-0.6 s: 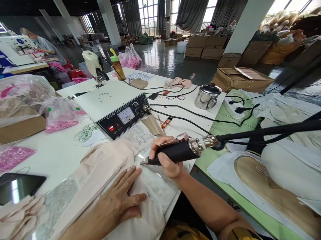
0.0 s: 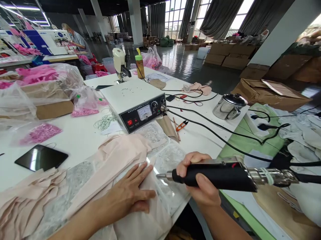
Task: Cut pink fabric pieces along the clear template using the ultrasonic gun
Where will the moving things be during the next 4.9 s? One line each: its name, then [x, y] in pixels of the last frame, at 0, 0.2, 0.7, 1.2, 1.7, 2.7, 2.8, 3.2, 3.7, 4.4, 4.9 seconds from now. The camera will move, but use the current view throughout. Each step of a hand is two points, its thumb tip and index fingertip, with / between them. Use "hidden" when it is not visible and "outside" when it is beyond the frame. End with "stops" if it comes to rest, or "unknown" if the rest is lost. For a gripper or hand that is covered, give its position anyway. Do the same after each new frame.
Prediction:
black ultrasonic gun: [217, 176] [209, 164] [204, 157] [205, 157] [205, 155] [221, 188] [219, 187] [214, 188] [212, 189] [206, 183] [206, 179]
right hand: [200, 175]/[194, 164] [190, 160]/[188, 152] [184, 156]/[183, 150] [183, 155]/[183, 149] [182, 153]/[182, 147] [200, 189]/[193, 176] [199, 189]/[191, 177] [195, 187]/[189, 177] [192, 188]/[187, 179] [188, 181]/[183, 172] [188, 177]/[184, 168]

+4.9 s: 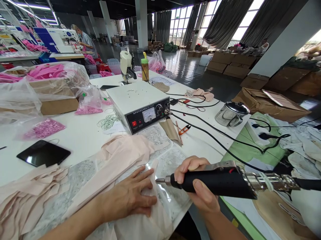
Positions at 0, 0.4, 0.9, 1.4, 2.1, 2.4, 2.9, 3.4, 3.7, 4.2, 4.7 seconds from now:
black ultrasonic gun: [216, 182] [209, 178] [208, 177] [207, 171] [230, 175] [228, 176] [224, 174] [214, 184] stops
pale pink fabric piece: [145, 220] [145, 220] [145, 220] [145, 220] [145, 220] [136, 224] [124, 235] outside outside outside outside
left hand: [150, 213]/[153, 203] [151, 213]/[153, 203] [152, 214]/[153, 203] [151, 213]/[154, 203] [132, 197]/[141, 192] [121, 226]/[120, 220] [109, 233]/outside outside outside outside outside
right hand: [195, 180]/[191, 171] [190, 175]/[186, 167] [189, 175]/[186, 168] [189, 167]/[186, 161] [213, 172]/[208, 164] [212, 172]/[208, 165] [202, 177]/[200, 166] outside outside outside outside

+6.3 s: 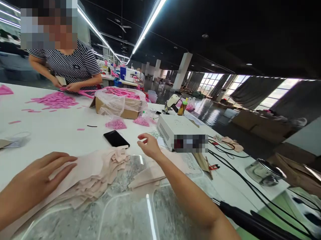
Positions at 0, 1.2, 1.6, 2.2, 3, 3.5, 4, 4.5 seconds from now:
pale pink fabric piece: [150, 173] [151, 171] [153, 172] [146, 211] [148, 196] [149, 197] [148, 197] [150, 208]
left hand: [76, 167]/[80, 162] [155, 159]/[150, 167] [157, 158]/[152, 164] [134, 230]/outside [157, 223]/[162, 222] [153, 214]/[153, 218] [152, 209]/[148, 219] [170, 236]/[185, 230]
right hand: [141, 141]/[143, 137] [170, 168]/[170, 166] [172, 166]/[173, 161] [198, 218]/[183, 203] [195, 203]/[191, 195] [200, 209]/[193, 209] [202, 210]/[193, 209] [211, 222]/[206, 220]

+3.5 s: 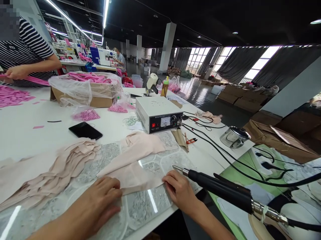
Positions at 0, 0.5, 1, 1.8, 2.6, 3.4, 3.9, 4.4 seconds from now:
pale pink fabric piece: [123, 181] [121, 182] [122, 192] [125, 182] stops
left hand: [118, 197]/[120, 200] [114, 194]/[112, 203] [135, 211]/[149, 203] [151, 198]/[165, 192] [150, 198]/[165, 193] [152, 196]/[167, 193] stops
right hand: [168, 181]/[162, 182] [170, 182]/[161, 183] [176, 190]/[171, 189] [176, 189]/[175, 188] [177, 180]/[174, 183] [182, 186]/[177, 184] [194, 189]/[193, 186] unknown

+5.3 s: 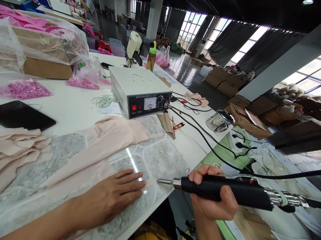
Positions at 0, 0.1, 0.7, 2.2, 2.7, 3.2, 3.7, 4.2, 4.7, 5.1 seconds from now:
black ultrasonic gun: [228, 191] [228, 191] [225, 191] [220, 193] [209, 197] [216, 194] [204, 195] [213, 204] [212, 210] [224, 212]
left hand: [128, 197]/[143, 197] [129, 197]/[145, 197] [129, 196]/[143, 197] [131, 201]/[142, 199] [132, 201]/[142, 200] [131, 202]/[141, 200] stops
right hand: [226, 185]/[211, 175] [223, 185]/[208, 175] [217, 184]/[205, 176] [209, 179]/[200, 174] [202, 184]/[193, 176] [207, 181]/[199, 174] [199, 183]/[189, 176] [203, 188]/[193, 181] [201, 192]/[192, 185] [207, 192]/[198, 182]

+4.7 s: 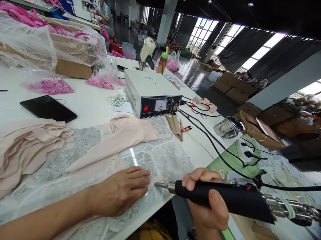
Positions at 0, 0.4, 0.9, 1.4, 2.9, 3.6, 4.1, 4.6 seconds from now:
black ultrasonic gun: [228, 198] [237, 200] [235, 201] [232, 201] [225, 187] [224, 185] [223, 182] [219, 193]
pale pink fabric piece: [105, 175] [105, 175] [107, 174] [95, 205] [98, 196] stops
left hand: [142, 195]/[149, 195] [141, 195]/[150, 195] [143, 191]/[153, 191] [140, 190]/[149, 189] [130, 196]/[139, 189] [131, 205]/[140, 190] [128, 203]/[143, 189] [130, 207]/[143, 189]
right hand: [213, 189]/[203, 182] [219, 190]/[209, 180] [211, 190]/[208, 179] [208, 185]/[206, 176] [206, 176]/[201, 169] [206, 173]/[200, 165] [207, 173]/[200, 164] [206, 184]/[196, 173]

